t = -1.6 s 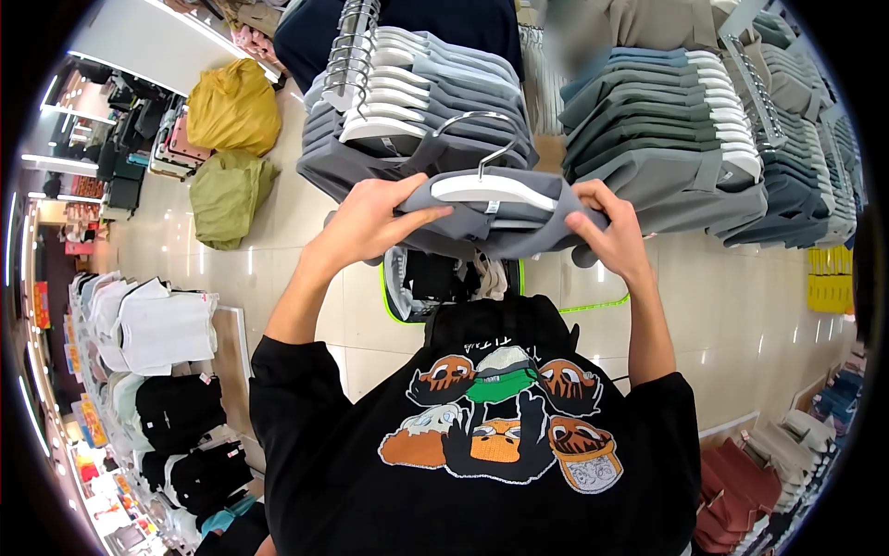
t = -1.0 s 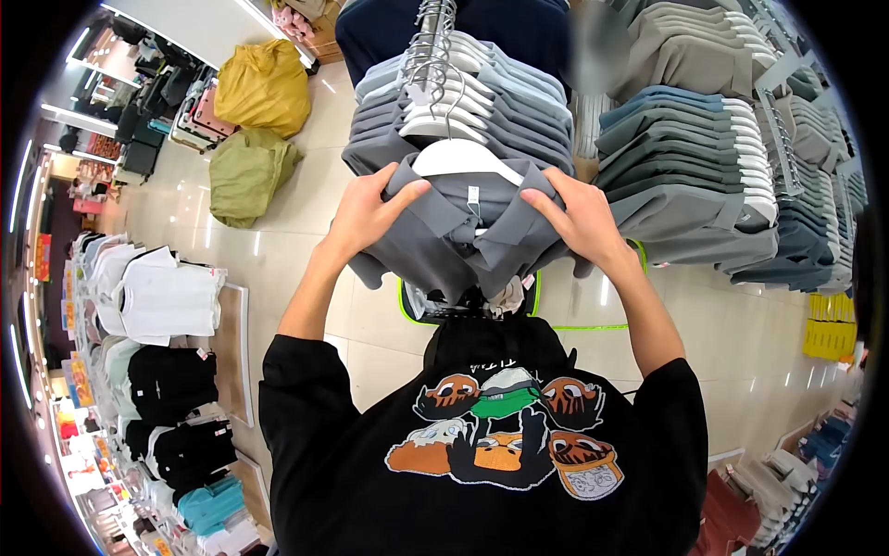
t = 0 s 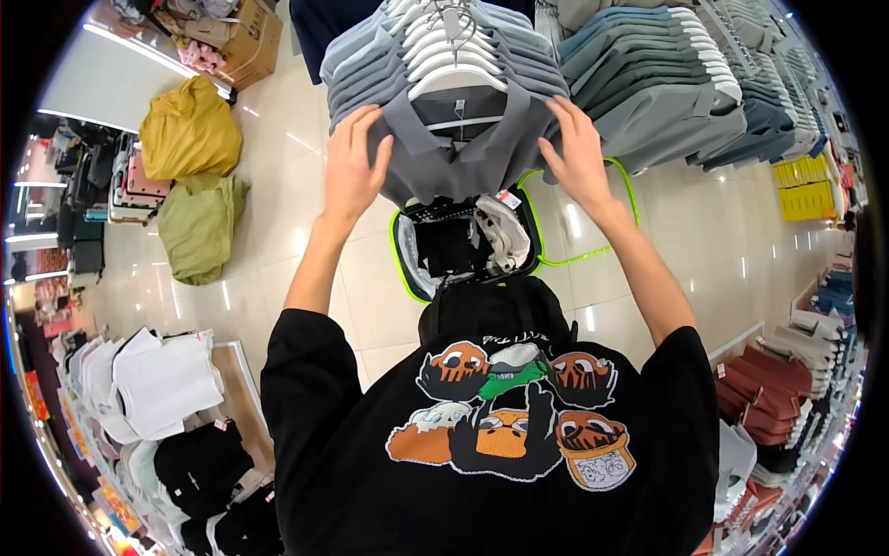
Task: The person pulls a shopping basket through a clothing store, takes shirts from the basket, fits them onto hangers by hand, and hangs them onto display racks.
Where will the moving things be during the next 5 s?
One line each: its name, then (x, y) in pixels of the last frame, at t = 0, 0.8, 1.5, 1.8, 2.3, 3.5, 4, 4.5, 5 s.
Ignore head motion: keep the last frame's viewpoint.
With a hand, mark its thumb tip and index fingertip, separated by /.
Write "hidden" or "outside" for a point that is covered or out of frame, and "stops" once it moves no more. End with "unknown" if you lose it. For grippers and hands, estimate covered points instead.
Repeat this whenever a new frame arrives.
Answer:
gray polo shirt: (458, 164) (464, 177) (524, 203) (510, 189) (475, 137) (461, 137) (464, 142) (458, 146) (455, 146)
white hanger: (457, 78) (458, 77) (493, 88) (482, 82) (460, 81) stops
left hand: (389, 135)/(379, 114) (441, 145)/(434, 136) (502, 169)/(500, 152) (497, 160)/(497, 149) (479, 139)/(475, 127) (473, 149)/(474, 140) (475, 154)/(470, 143) (471, 158)/(467, 148) (472, 166)/(467, 150)
right hand: (547, 136)/(553, 102) (515, 156)/(512, 145) (562, 170)/(560, 161) (557, 161)/(556, 154) (496, 144)/(499, 133) (493, 149)/(497, 135) (496, 157)/(497, 143) (491, 161)/(489, 147) (490, 158)/(491, 149)

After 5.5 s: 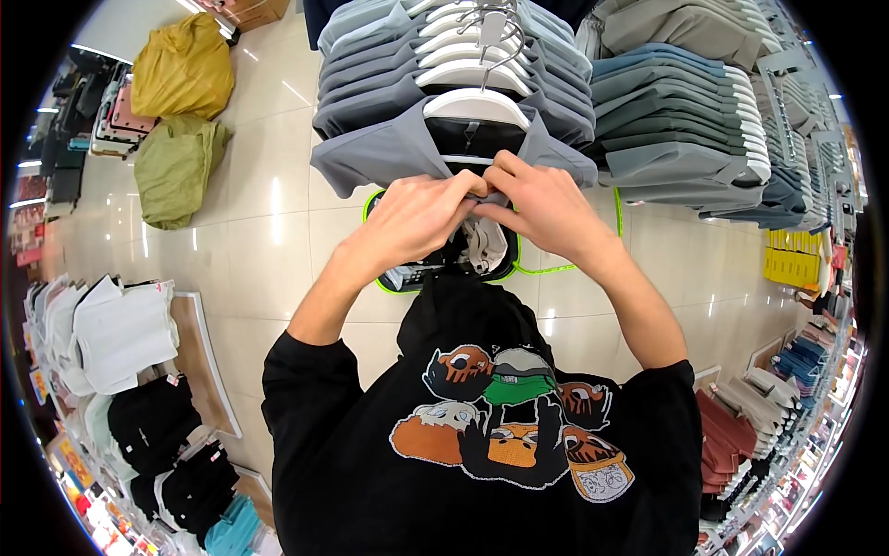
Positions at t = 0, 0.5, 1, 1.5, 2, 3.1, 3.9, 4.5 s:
gray polo shirt: (456, 174) (452, 165) (453, 154) (456, 156) (451, 162) (485, 188) (496, 189) (496, 189)
left hand: (470, 204)/(472, 190) (353, 139)/(342, 113) (344, 133)/(336, 130) (351, 133)/(335, 122) (342, 153)/(329, 145) (509, 203)/(546, 184) (523, 219)/(532, 214) (572, 323)/(571, 319)
right hand: (490, 207)/(495, 191) (559, 147)/(561, 122) (584, 136)/(586, 129) (571, 145)/(574, 138) (552, 185)/(555, 165) (526, 213)/(529, 196) (571, 225)/(569, 220) (586, 289)/(579, 289)

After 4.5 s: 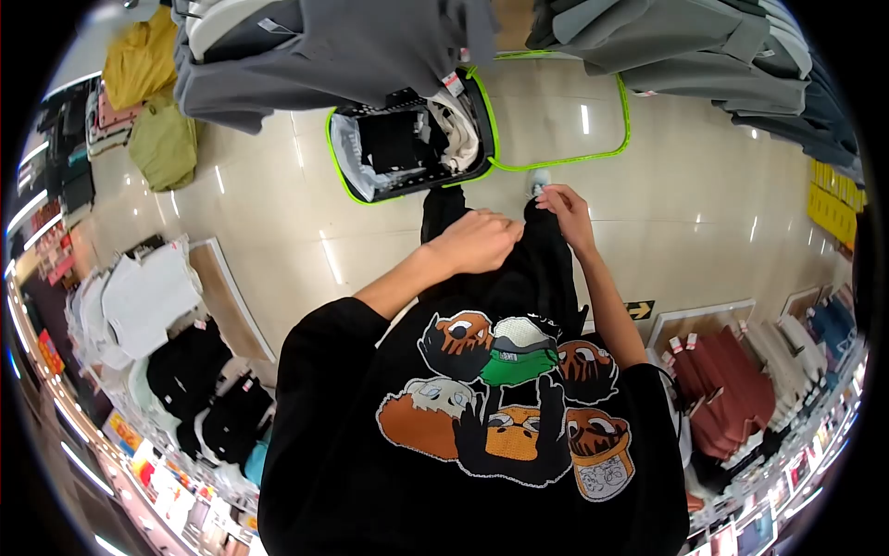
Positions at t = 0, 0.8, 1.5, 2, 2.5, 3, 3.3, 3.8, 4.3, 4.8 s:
black shopping basket with green handle: (411, 136) (411, 136) (411, 136) (411, 136) (411, 136) (411, 136) (533, 255) (482, 238) (403, 237) (334, 269)
left hand: (510, 240)/(510, 234) (577, 265)/(578, 261) (585, 330)/(585, 326) (570, 346)/(562, 330) (628, 327)/(614, 320) (667, 304)/(647, 311) (652, 303)/(632, 312) (647, 304)/(627, 306) (561, 316)/(540, 320) (425, 348)/(433, 330)
right hand: (549, 194)/(543, 192) (558, 174)/(557, 157) (589, 236)/(587, 229) (575, 316)/(574, 310) (639, 337)/(629, 328) (677, 239)/(685, 233) (657, 247)/(667, 240) (654, 237)/(665, 233) (570, 259)/(587, 250) (458, 335)/(463, 316)

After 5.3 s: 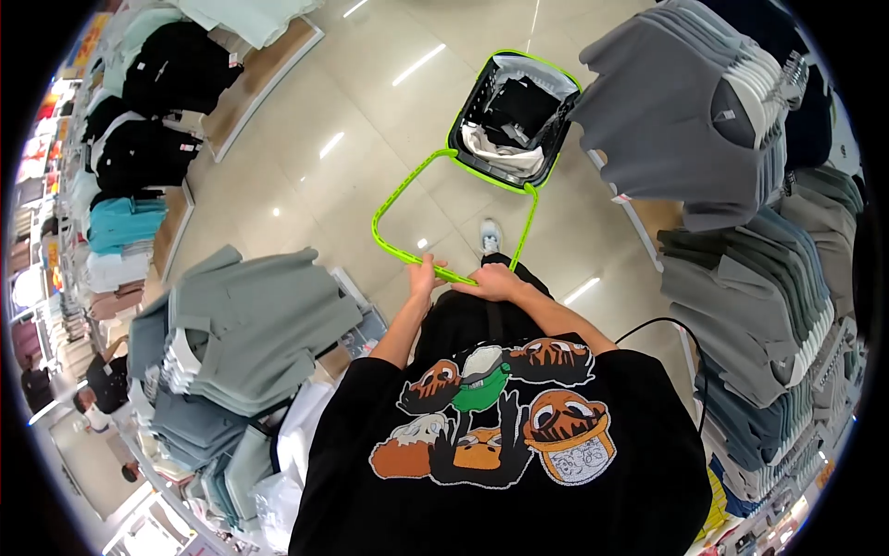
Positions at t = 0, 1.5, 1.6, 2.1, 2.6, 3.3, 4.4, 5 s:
black shopping basket with green handle: (514, 120) (550, 10) (555, 9) outside outside outside (687, 38) (703, 56)
left hand: (430, 254)/(431, 257) (451, 62)/(446, 72) (455, 51)/(450, 59) outside/(490, 1) outside outside (636, 3)/(632, 1) (657, 19)/(654, 18)
right hand: (457, 290)/(477, 290) (452, 75)/(468, 88) (456, 63)/(471, 76) (494, 2)/(504, 18) outside outside (633, 1)/(635, 10) (653, 20)/(653, 27)

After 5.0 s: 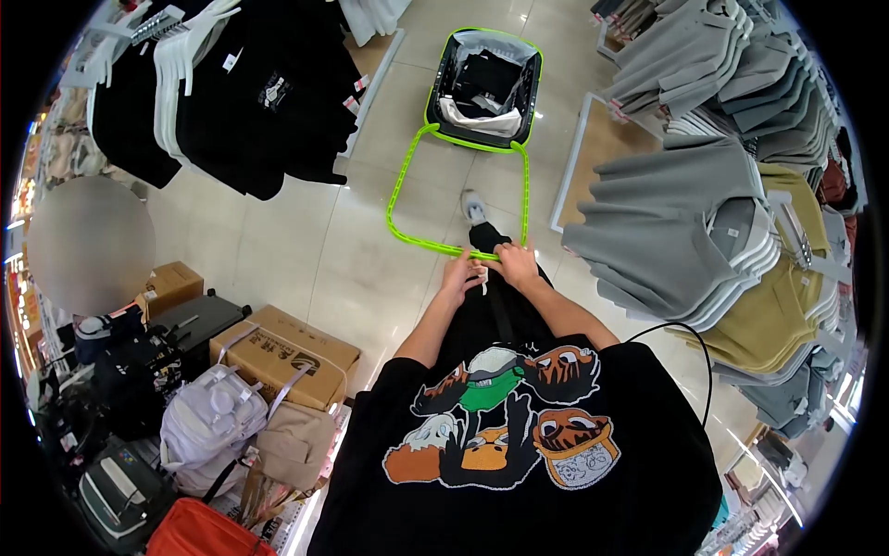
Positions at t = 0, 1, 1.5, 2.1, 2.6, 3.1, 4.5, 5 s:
black shopping basket with green handle: (483, 89) (487, 10) outside outside outside (495, 0) stops
black printed T-shirt: (486, 78) (486, 78) (486, 78) (486, 78) (486, 78) (486, 78) outside outside
left hand: (467, 248)/(475, 259) (453, 90)/(463, 99) (426, 34)/(435, 42) (411, 17)/(417, 27) (433, 21)/(437, 26) outside outside outside
right hand: (485, 263)/(499, 255) (458, 98)/(469, 101) (429, 35)/(443, 46) (411, 32)/(415, 38) (441, 35)/(440, 41) (500, 5)/(503, 7) outside outside

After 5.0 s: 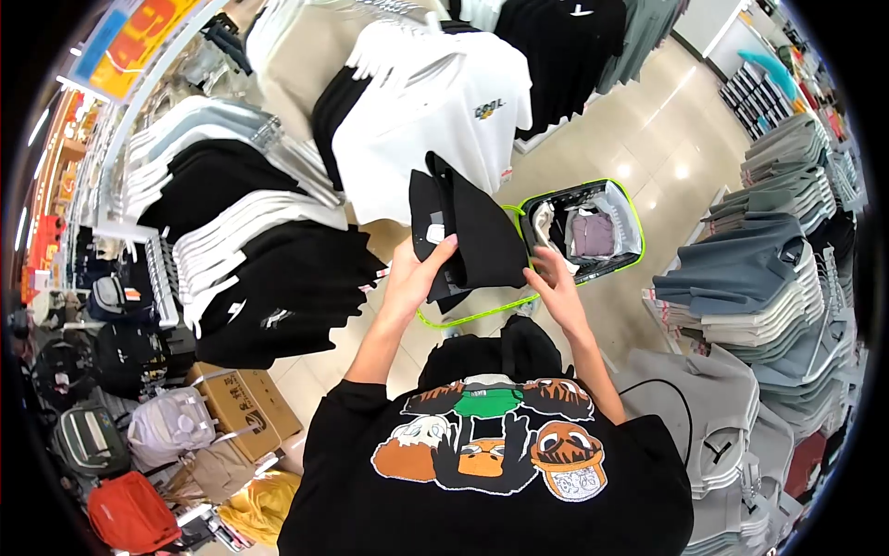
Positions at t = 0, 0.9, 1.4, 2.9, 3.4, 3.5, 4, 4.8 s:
black printed T-shirt: (469, 234) (394, 241) (335, 258) (383, 258) (378, 245) (380, 249) (379, 271) (342, 286)
left hand: (454, 238)/(456, 236) (246, 300)/(263, 294) (238, 313)/(254, 301) (290, 327)/(295, 308) (307, 327)/(301, 321) (314, 331)/(305, 318) (304, 355)/(307, 324) (213, 366)/(224, 377)
right hand: (527, 272)/(536, 249) (448, 257)/(448, 244) (388, 286)/(386, 277) (299, 299)/(293, 286) (281, 345)/(291, 295) (280, 342)/(295, 296) (277, 344)/(285, 301) (283, 247)/(288, 249)

